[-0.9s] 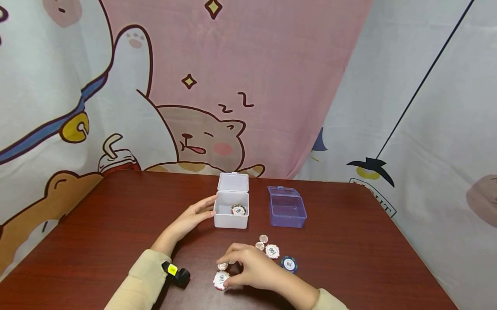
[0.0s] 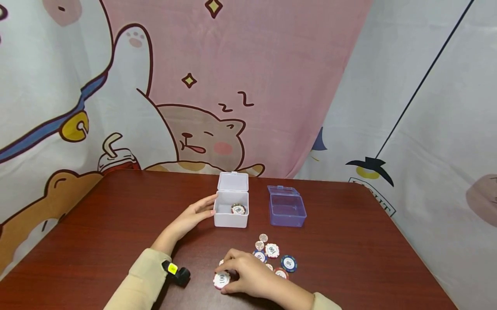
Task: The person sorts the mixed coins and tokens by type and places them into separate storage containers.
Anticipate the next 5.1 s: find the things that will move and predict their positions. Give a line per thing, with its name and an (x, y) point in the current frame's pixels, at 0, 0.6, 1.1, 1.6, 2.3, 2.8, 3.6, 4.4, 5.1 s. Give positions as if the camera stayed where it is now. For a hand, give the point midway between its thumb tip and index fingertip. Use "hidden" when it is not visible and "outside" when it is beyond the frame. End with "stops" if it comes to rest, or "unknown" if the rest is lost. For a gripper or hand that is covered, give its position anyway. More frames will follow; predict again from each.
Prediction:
white poker chip with red edge marks: (222, 279) (222, 280) (223, 280) (226, 268) (234, 240) (238, 214) (241, 201) (239, 202) (239, 208)
right hand: (222, 284) (223, 285) (225, 285) (229, 272) (236, 243) (240, 217) (243, 201) (242, 202) (246, 205)

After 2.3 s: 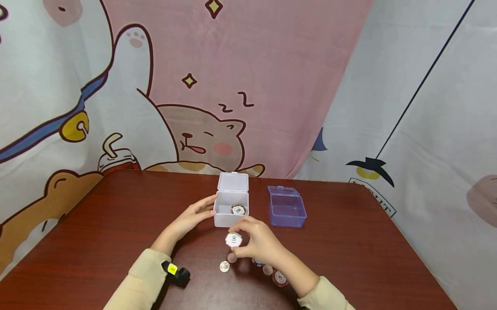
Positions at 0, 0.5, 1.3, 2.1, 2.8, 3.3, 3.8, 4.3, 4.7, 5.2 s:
white poker chip with red edge marks: (234, 240) (238, 215) (241, 201) (239, 203) (238, 209) stops
right hand: (236, 244) (240, 218) (243, 201) (242, 203) (246, 205) (249, 219) (258, 233) (269, 246) (275, 253) (276, 253)

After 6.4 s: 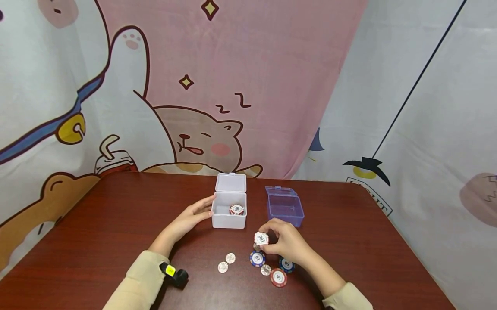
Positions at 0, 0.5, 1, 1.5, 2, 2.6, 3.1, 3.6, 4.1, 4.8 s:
white poker chip: (262, 239) (253, 222) (245, 203) (239, 201) (237, 202) (236, 208) stops
right hand: (265, 242) (255, 225) (249, 206) (244, 202) (241, 203) (243, 201) (247, 214) (249, 230) (254, 245) (258, 259)

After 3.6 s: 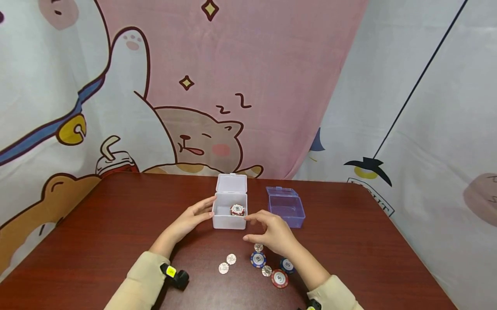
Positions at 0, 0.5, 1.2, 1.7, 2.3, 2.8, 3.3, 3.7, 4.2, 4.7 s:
blue and white poker chip: (259, 259) (259, 259) (258, 259) (258, 259) (257, 256) (254, 245) (249, 230) (247, 219) (244, 209) (241, 202)
right hand: (250, 230) (255, 245) (259, 260) (259, 262) (260, 259) (257, 247) (252, 233) (248, 221) (246, 211) (243, 203)

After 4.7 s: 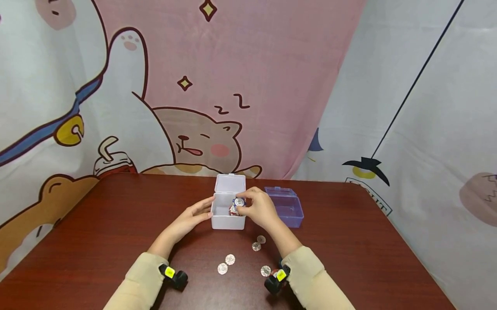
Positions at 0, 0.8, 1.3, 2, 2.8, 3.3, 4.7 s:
right hand: (242, 203) (240, 203) (240, 202) (250, 217) (267, 240) (279, 252) (290, 266)

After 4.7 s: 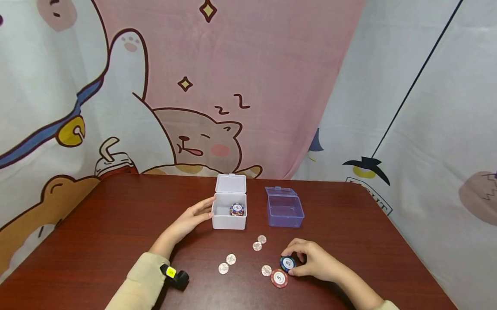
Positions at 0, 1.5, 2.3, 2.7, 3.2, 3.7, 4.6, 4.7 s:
dark blue poker chip: (288, 263) (267, 236) (250, 214) (242, 205) (237, 202) (237, 203) (237, 207) (237, 207)
right hand: (290, 266) (271, 238) (253, 215) (244, 207) (240, 203) (241, 203) (250, 202) (251, 202)

